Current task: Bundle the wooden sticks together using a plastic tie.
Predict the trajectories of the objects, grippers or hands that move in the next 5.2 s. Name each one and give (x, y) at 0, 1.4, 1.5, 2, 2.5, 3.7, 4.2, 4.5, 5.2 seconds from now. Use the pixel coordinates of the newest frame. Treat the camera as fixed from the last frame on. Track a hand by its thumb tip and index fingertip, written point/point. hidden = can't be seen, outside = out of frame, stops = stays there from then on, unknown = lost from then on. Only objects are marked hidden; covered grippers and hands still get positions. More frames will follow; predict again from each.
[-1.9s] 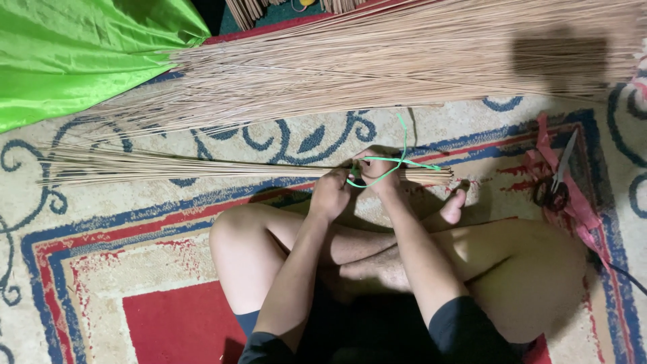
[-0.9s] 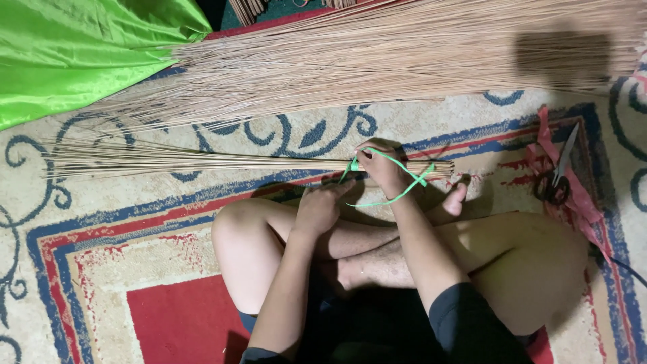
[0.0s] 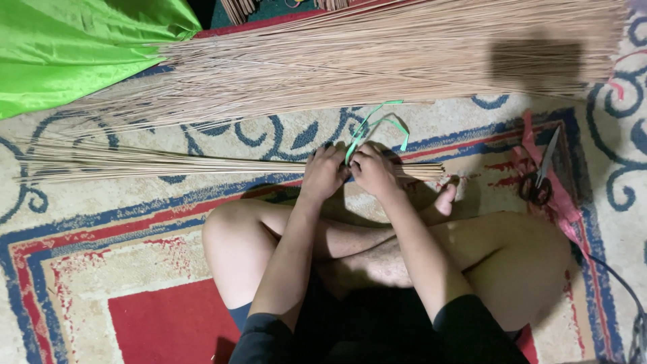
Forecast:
small bundle of thin wooden sticks: (238, 166) (229, 173) stops
green plastic tie: (354, 145) (338, 143) (338, 144) (334, 143) (331, 143) (329, 148) (327, 149) stops
left hand: (349, 172)/(345, 161) (332, 154)/(325, 151) (333, 154)/(325, 152) (333, 155)/(327, 155) (332, 155)/(326, 152) (331, 154)/(325, 157) (328, 155)/(324, 156) (331, 154)/(328, 158) (327, 148)/(332, 153)
right hand: (350, 164)/(352, 163) (343, 176)/(339, 164) (344, 174)/(337, 162) (348, 170)/(342, 159) (350, 185)/(336, 156) (347, 182)/(340, 165) (342, 170)/(346, 167) (348, 164)/(346, 161) (326, 165)/(321, 161)

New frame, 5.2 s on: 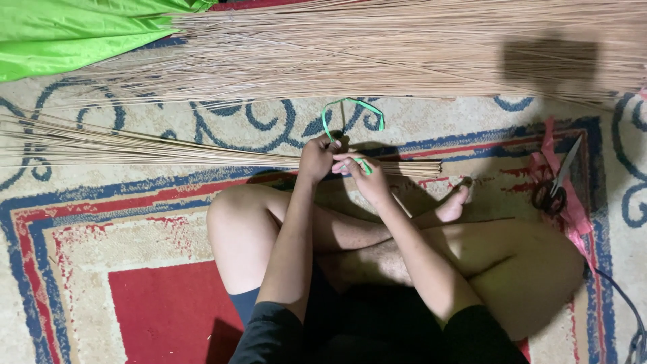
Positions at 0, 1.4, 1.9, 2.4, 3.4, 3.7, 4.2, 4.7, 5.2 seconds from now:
small bundle of thin wooden sticks: (231, 159) (228, 157) (229, 158) (231, 155) (233, 133) (241, 128) (243, 119) (225, 121) (204, 197)
green plastic tie: (334, 142) (345, 143) (334, 140) (350, 142) (356, 146) (360, 146) (359, 148) (360, 150) (347, 160)
left hand: (337, 142)/(341, 147) (341, 141)/(346, 142) (336, 141)/(339, 145) (339, 141)/(343, 152) (342, 180)/(344, 178) (336, 176)/(336, 171) (350, 176)/(355, 169) (344, 168)/(348, 164) (336, 150)/(331, 120)
right hand: (335, 161)/(330, 157) (340, 177)/(341, 172) (350, 167)/(345, 167) (350, 153)/(351, 151) (353, 135)/(359, 140) (358, 135)/(358, 137) (359, 131)/(358, 133) (366, 130)/(365, 132) (340, 159)/(342, 157)

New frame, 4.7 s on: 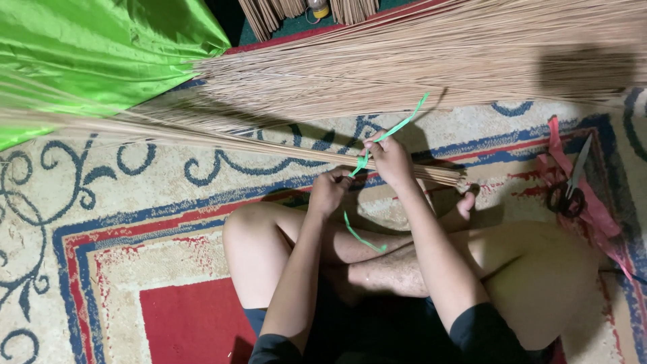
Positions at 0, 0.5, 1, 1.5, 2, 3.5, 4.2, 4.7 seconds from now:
small bundle of thin wooden sticks: (238, 143) (221, 212) (225, 216) (267, 165) (260, 169) stops
green plastic tie: (363, 162) (351, 171) (348, 172) (358, 153) (356, 157) (350, 160) stops
left hand: (351, 180)/(354, 176) (340, 163)/(334, 136) (338, 157)/(329, 131) (358, 184)/(357, 193) (355, 157)/(358, 158) (341, 150)/(346, 153) (350, 168)/(348, 169) (349, 167)/(349, 165)
right hand: (366, 142)/(366, 144) (344, 171)/(346, 169) (343, 177)/(345, 177) (357, 155)/(360, 154) (359, 165)/(365, 168) (347, 166)/(349, 162) (355, 165)/(347, 148) (348, 160)/(347, 156)

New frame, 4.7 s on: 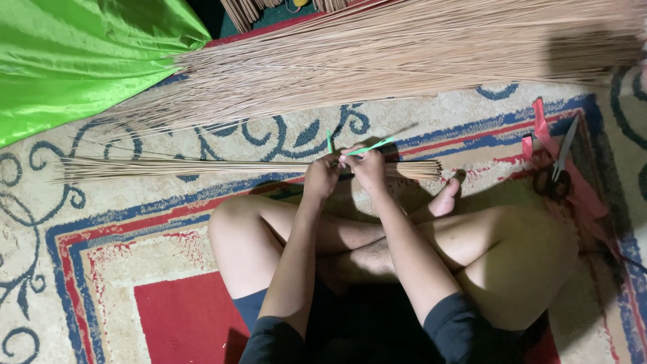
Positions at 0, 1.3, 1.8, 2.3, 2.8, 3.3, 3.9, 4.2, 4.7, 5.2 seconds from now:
small bundle of thin wooden sticks: (251, 167) (245, 167) (246, 168) (245, 171) (247, 170) (248, 170) (241, 172) stops
left hand: (343, 164)/(343, 162) (335, 170)/(330, 168) (332, 177)/(329, 173) (334, 167)/(339, 168) (335, 167)/(338, 167) (338, 164)/(339, 165) (339, 169)/(340, 166) stops
right hand: (342, 157)/(340, 153) (348, 170)/(346, 166) (346, 170)/(349, 172) (342, 167)/(341, 167) (341, 166)/(340, 166) (341, 168)/(342, 167) (338, 170)/(339, 166) (337, 167)/(338, 163) (340, 163)/(338, 162) (338, 160)/(338, 160)

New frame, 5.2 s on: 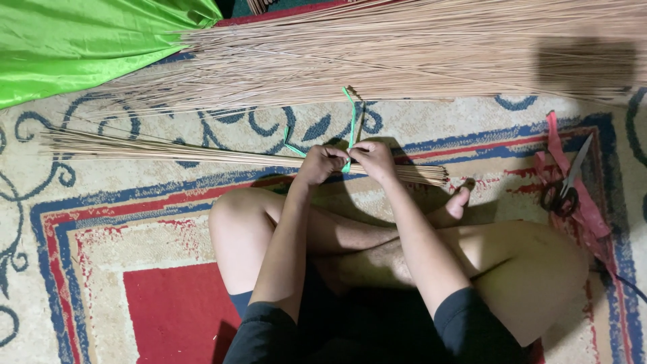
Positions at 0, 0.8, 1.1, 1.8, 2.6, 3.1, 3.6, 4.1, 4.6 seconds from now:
right hand: (348, 152)/(348, 151) (346, 152)/(347, 150) (345, 155)/(346, 150) (352, 161)/(356, 157) (348, 166)/(349, 156) (352, 161)/(351, 150) (353, 162)/(354, 157) (354, 162)/(355, 158) (348, 171)/(356, 163)

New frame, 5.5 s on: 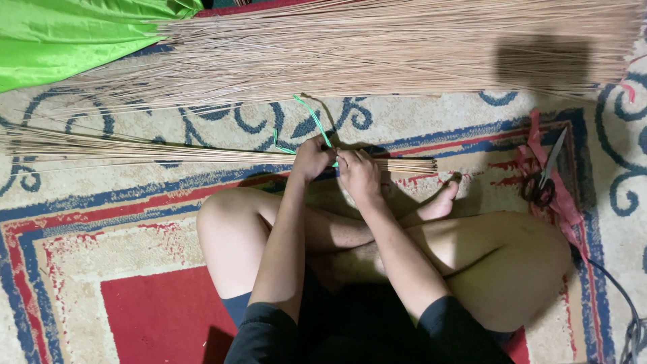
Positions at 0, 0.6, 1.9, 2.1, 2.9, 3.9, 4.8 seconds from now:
right hand: (339, 158)/(339, 154) (340, 156)/(339, 152) (348, 165)/(351, 168) (339, 165)/(343, 167) (342, 174)/(341, 181) (336, 173)/(335, 170) (336, 168)/(334, 168)

